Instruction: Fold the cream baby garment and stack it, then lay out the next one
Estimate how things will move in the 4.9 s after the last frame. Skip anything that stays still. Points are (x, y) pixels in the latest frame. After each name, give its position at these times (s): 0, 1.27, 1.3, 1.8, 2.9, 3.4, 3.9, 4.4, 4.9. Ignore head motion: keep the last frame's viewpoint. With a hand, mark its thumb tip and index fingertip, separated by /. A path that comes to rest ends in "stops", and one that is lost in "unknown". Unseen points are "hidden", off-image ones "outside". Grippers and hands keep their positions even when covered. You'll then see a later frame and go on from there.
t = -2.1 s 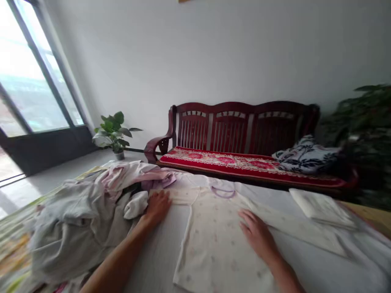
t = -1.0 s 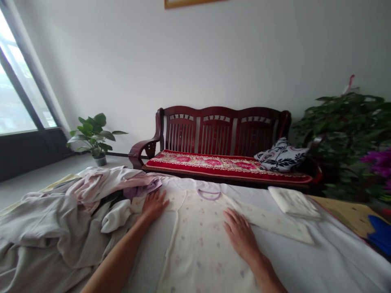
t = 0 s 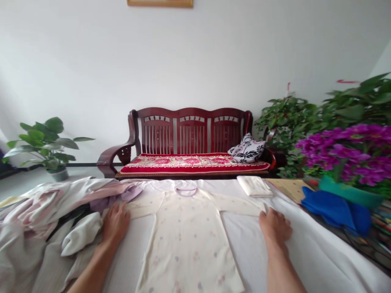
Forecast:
cream baby shirt with purple collar: (188, 236) (187, 234) (187, 234) (195, 231) (194, 231) (195, 231) (193, 231) stops
left hand: (127, 211)/(125, 202) (149, 208)/(155, 202) (153, 207)/(158, 202) (201, 196)/(197, 198) (184, 191)/(182, 187) (176, 191)/(178, 183) (171, 199)/(175, 195) (187, 208)/(189, 204) (176, 211)/(177, 213)
right hand: (265, 211)/(268, 209) (237, 197)/(234, 193) (239, 198)/(235, 195) (235, 201)/(231, 200) (225, 203)/(223, 196) (218, 212)/(211, 200) (218, 213)/(207, 205) (212, 215)/(206, 203) (210, 216)/(201, 207)

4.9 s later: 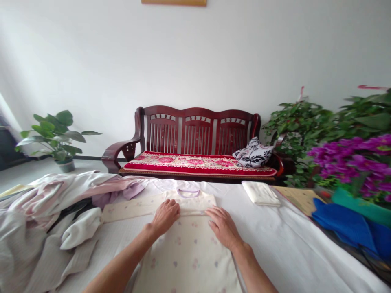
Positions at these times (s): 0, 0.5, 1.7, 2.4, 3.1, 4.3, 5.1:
left hand: (177, 213)/(178, 214) (178, 210)/(176, 214) (189, 220)/(197, 215) (193, 204)/(193, 207) (188, 213)/(183, 199) unknown
right hand: (211, 221)/(203, 211) (211, 220)/(204, 210) (213, 215)/(208, 215) (213, 212)/(207, 213) (210, 206)/(212, 196) (195, 222)/(191, 211) (195, 221)/(192, 213)

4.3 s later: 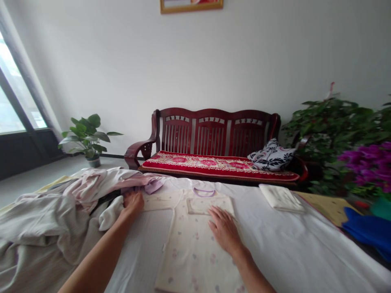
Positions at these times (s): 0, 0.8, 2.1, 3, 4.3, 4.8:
right hand: (212, 221)/(208, 210) (212, 220)/(209, 212) (221, 196)/(221, 196) (208, 197)/(205, 190) (233, 225)/(233, 211) (252, 247)/(239, 233)

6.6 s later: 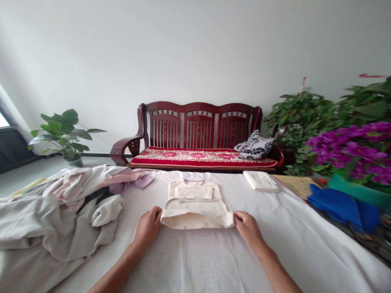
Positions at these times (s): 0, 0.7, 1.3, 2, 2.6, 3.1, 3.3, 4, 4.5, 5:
left hand: (162, 212)/(162, 217) (166, 206)/(166, 207) (162, 215)/(166, 204) (183, 235)/(188, 216) (186, 233)/(194, 218) (184, 216)/(189, 214) (186, 214)/(193, 208) (188, 222)/(191, 226) (188, 226)/(191, 230) (186, 227)/(191, 229)
right hand: (232, 215)/(231, 222) (226, 207)/(225, 205) (229, 215)/(226, 208) (209, 228)/(208, 210) (205, 235)/(201, 215) (220, 215)/(217, 205) (220, 214)/(216, 202) (224, 207)/(217, 204) (204, 205)/(205, 206) (203, 201)/(203, 203)

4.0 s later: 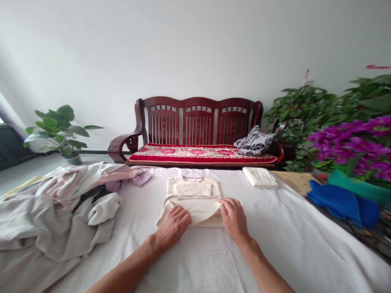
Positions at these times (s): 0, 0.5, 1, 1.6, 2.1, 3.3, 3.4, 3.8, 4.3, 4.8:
cream baby shirt with purple collar: (194, 202) (193, 202) (193, 202) (195, 202) (194, 201) (193, 197) (193, 191) (194, 186) stops
left hand: (187, 219)/(189, 223) (187, 223)/(189, 227) (185, 224)/(190, 226) (176, 209)/(181, 207) (185, 216)/(191, 207) (162, 209)/(164, 206) (164, 199)/(164, 199) (167, 179)/(168, 181) (170, 179)/(168, 175) (188, 189)/(189, 181)
right hand: (223, 204)/(217, 200) (203, 202)/(204, 202) (202, 198)/(202, 200) (217, 207)/(213, 203) (208, 209)/(204, 199) (227, 207)/(222, 204) (225, 196)/(222, 196) (220, 177)/(218, 178) (218, 179)/(219, 178) (192, 189)/(192, 182)

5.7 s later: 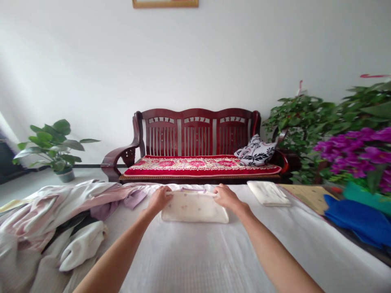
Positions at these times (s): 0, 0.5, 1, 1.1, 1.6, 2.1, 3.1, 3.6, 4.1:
cream baby shirt with purple collar: (194, 204) (194, 229) (194, 231) (194, 231) (194, 231) (194, 231) (194, 231) (195, 202) (196, 230)
left hand: (169, 196)/(170, 194) (152, 242)/(164, 241) (182, 241)/(187, 237) (178, 250)/(180, 246) (184, 245)/(181, 250) (190, 227)/(191, 213) (174, 222)/(178, 209) (164, 202)/(169, 199) (166, 241)/(172, 238)
right hand: (220, 198)/(214, 195) (238, 238)/(227, 240) (206, 242)/(197, 227) (203, 254)/(195, 234) (193, 269)/(186, 246) (190, 224)/(187, 209) (218, 222)/(211, 209) (227, 205)/(222, 203) (241, 240)/(228, 240)

